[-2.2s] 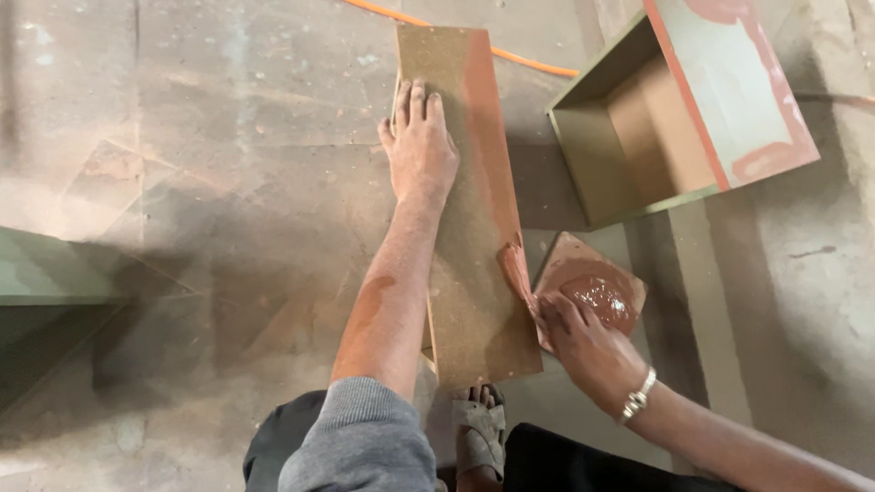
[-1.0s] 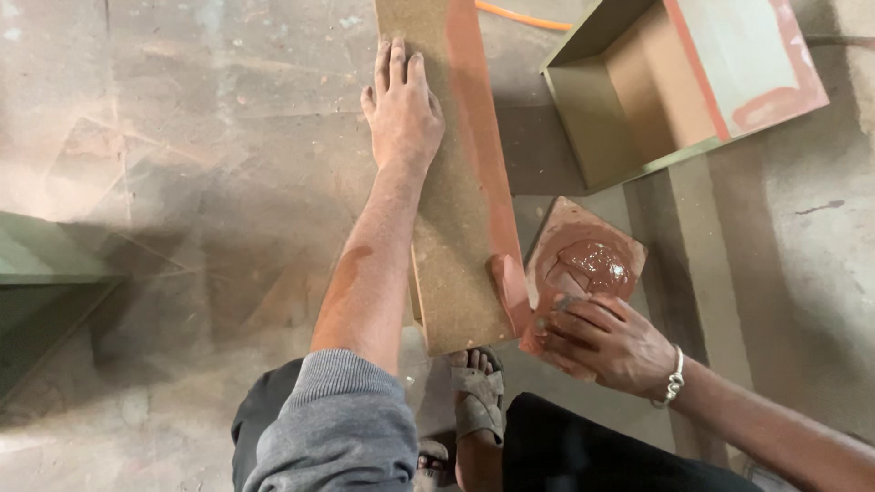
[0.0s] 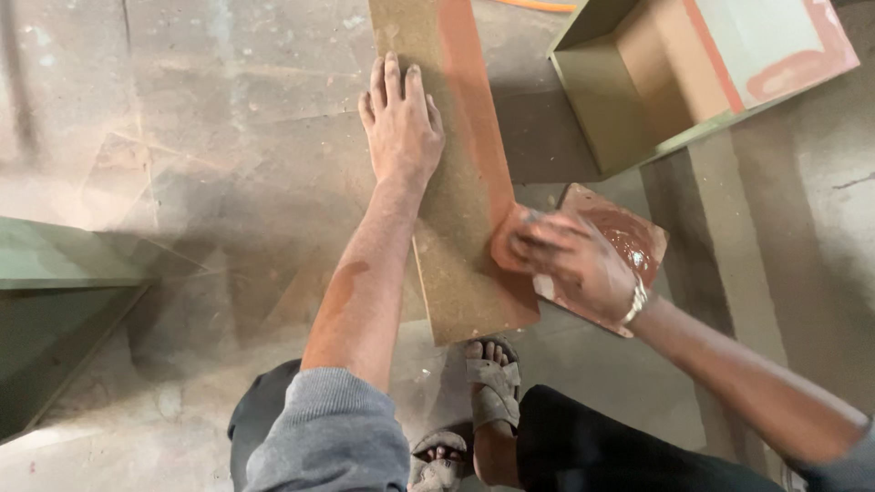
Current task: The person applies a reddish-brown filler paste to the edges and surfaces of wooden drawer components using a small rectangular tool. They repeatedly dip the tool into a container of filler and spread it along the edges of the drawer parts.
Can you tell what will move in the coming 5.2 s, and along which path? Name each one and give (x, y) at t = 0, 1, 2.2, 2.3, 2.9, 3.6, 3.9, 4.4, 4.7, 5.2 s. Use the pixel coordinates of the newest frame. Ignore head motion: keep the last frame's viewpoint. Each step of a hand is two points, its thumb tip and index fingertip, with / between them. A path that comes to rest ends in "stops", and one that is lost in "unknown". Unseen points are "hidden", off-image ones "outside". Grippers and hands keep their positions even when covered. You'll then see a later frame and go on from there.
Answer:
long narrow wooden drawer: (458, 157) (455, 172) (338, 167) (340, 168) (339, 167) (338, 168) (343, 168) (453, 157) stops
small rectangular putty scraper: (522, 243) (590, 301) (548, 196) (541, 188) (539, 192) (532, 251) (596, 223) (424, 156) (328, 189) (312, 175)
left hand: (424, 97)/(409, 64) (429, 165)/(439, 159) (403, 205)/(408, 187) (439, 207)/(439, 194) (452, 209)/(446, 201) (458, 211)/(454, 196) (368, 196)/(359, 177) (489, 156)/(496, 144) (411, 171)/(407, 149) (431, 172)/(433, 154)
right hand: (543, 285)/(523, 254) (612, 316)/(597, 301) (582, 213)/(568, 180) (555, 187)/(540, 162) (563, 225)/(540, 184) (554, 276)/(536, 255) (603, 224)/(590, 213) (447, 175)/(418, 153) (373, 202)/(319, 193) (355, 182)/(306, 160)

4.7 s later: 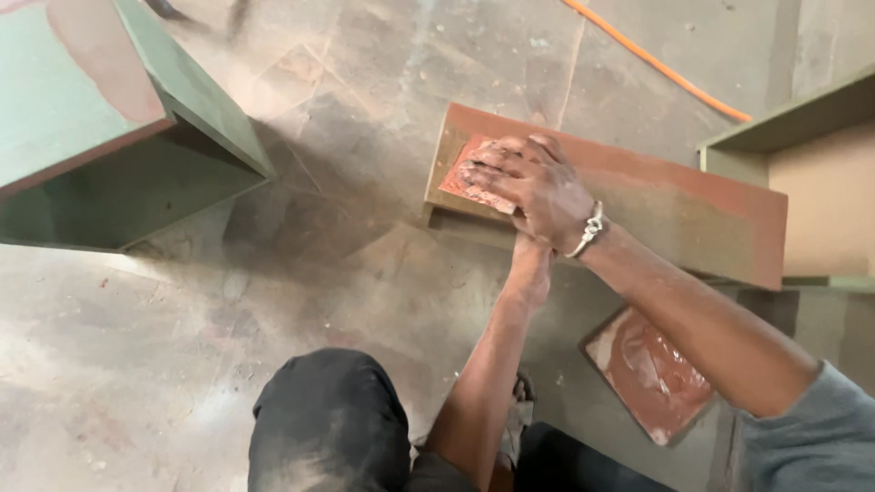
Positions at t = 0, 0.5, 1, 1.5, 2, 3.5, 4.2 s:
long narrow wooden drawer: (608, 198) (599, 195) (592, 193) (592, 195) (593, 194) (583, 206) (551, 195)
small rectangular putty scraper: (479, 175) (470, 156) (473, 149) (454, 178) (495, 149) (733, 369) (634, 385)
left hand: (568, 195)/(563, 174) (579, 204)/(577, 189) (576, 203)/(579, 194) (574, 198)/(571, 171) (575, 198)/(584, 199) (588, 248)/(595, 250) (554, 221)/(558, 218)
right hand: (508, 206)/(472, 175) (503, 180)/(475, 142) (489, 164)/(471, 154) (466, 196)/(438, 172) (515, 176)/(497, 159) (729, 380)/(726, 364) (631, 409)/(638, 390)

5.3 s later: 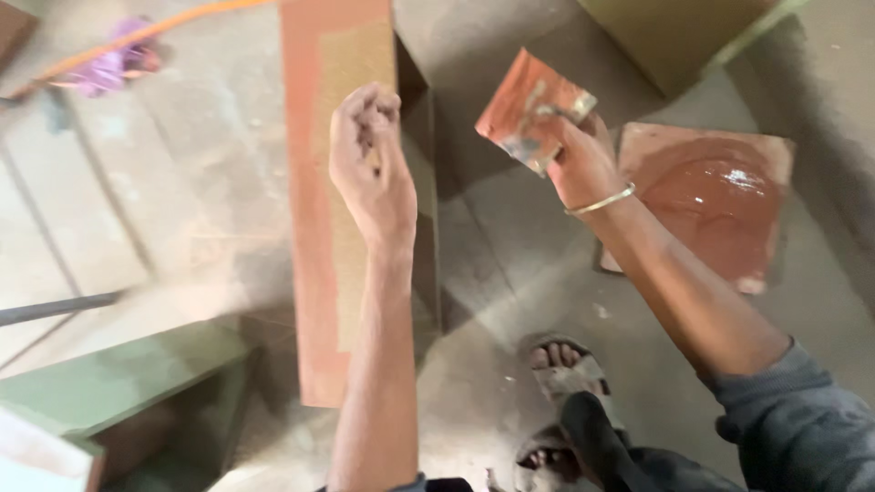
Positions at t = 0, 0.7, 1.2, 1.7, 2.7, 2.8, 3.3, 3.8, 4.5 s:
small rectangular putty scraper: (533, 109) (420, 53) (415, 113) (420, 131) (417, 52) (419, 24) (433, 40) (410, 31) (416, 221)
left hand: (377, 120)/(376, 96) (348, 116)/(344, 77) (352, 117)/(351, 79) (352, 121)/(354, 82) (370, 123)/(373, 78) (368, 124)/(372, 80) (362, 125)/(365, 79) (360, 124)/(362, 80) (347, 121)/(374, 100)
right hand: (549, 123)/(544, 106) (418, 83)/(417, 62) (429, 135)/(417, 120) (437, 151)/(417, 122) (431, 70)/(411, 47) (428, 41)/(414, 20) (429, 65)/(412, 59) (424, 50)/(409, 23) (416, 222)/(383, 185)

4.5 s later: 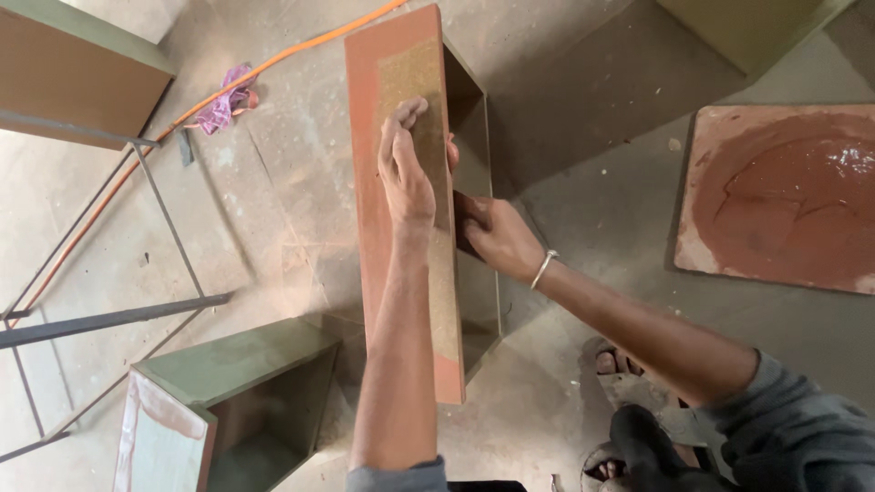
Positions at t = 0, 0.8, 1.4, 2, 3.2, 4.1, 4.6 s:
long narrow wooden drawer: (417, 205) (415, 208) (417, 213) (418, 220) (419, 228) (414, 228) (410, 230)
small rectangular putty scraper: (469, 221) (487, 206) (471, 231) (478, 325) (511, 186) (504, 158) (455, 181)
left hand: (400, 132)/(425, 109) (401, 164)/(429, 135) (402, 179)/(428, 143) (402, 182)/(428, 145) (405, 186)/(430, 154) (386, 186)/(410, 148) (361, 185)/(393, 144)
right hand: (469, 222)/(437, 188) (493, 221)/(479, 209) (488, 255)/(464, 224) (475, 331)/(468, 327) (522, 194)/(515, 179) (509, 169)/(495, 161) (468, 204)/(457, 189)

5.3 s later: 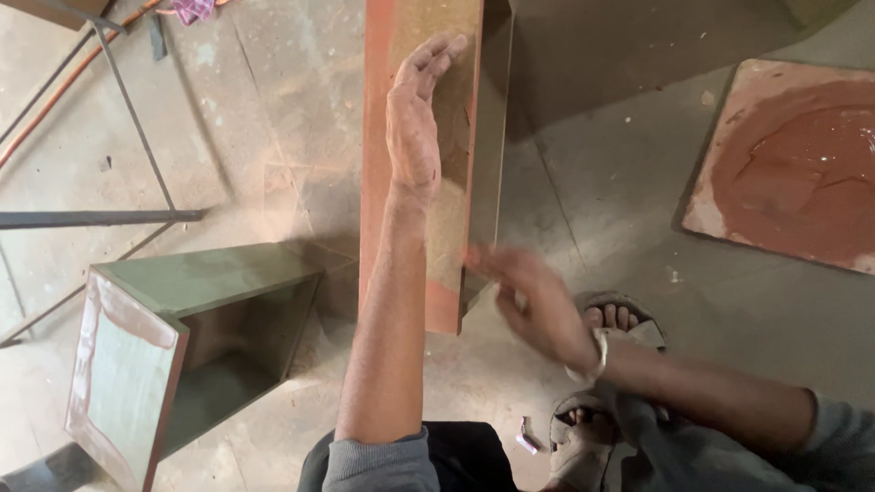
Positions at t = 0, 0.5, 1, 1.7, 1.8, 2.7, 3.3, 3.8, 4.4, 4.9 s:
long narrow wooden drawer: (427, 148) (429, 153) (425, 172) (444, 171) (440, 172) (448, 155) (439, 158) (443, 178) stops
small rectangular putty scraper: (481, 262) (481, 280) (477, 298) (501, 215) (481, 184) (485, 252) (517, 140) (483, 288) (546, 291) (558, 236)
left hand: (410, 78)/(445, 41) (407, 78)/(446, 42) (447, 86)/(465, 57) (371, 58)/(408, 28) (364, 53)/(401, 25) (401, 50)/(429, 37) (436, 74)/(442, 52) (443, 81)/(444, 83) (369, 235)/(352, 197) (478, 297)/(433, 202)
right hand: (508, 288)/(476, 254) (485, 289)/(474, 285) (496, 320)/(466, 285) (529, 245)/(496, 208) (512, 206)/(476, 174) (519, 264)/(471, 257) (523, 173)/(509, 127) (505, 312)/(471, 289) (557, 295)/(541, 300) (576, 237)/(559, 228)

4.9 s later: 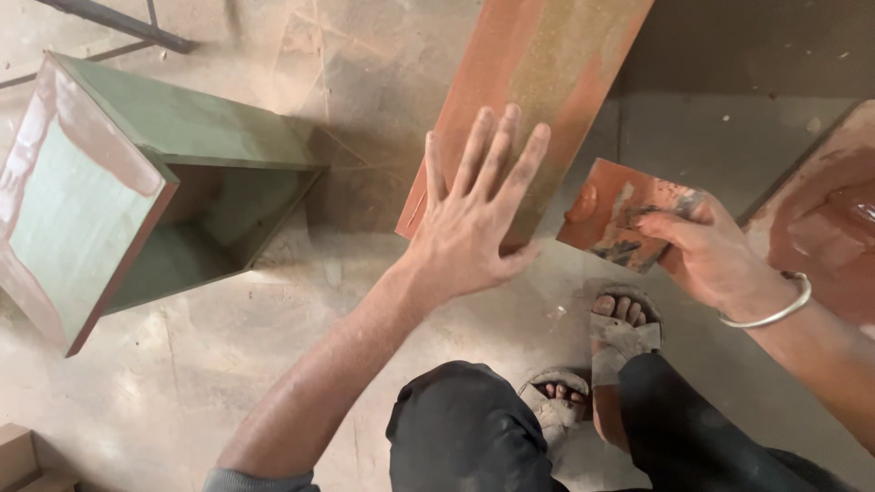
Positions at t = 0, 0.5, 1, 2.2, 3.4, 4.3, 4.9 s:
long narrow wooden drawer: (530, 116) (530, 116) (452, 74) (241, 161) (241, 161) (241, 161) hidden
small rectangular putty scraper: (626, 216) (686, 183) (716, 175) outside hidden hidden hidden
square board holding filler paste: (827, 219) (827, 219) (827, 219) outside hidden hidden hidden
left hand: (537, 254)/(540, 130) (494, 298)/(388, 234) (383, 223)/(337, 210) (803, 266)/(775, 196) unknown
right hand: (647, 223)/(630, 207) (712, 201)/(679, 181) (740, 182)/(718, 170) outside unknown

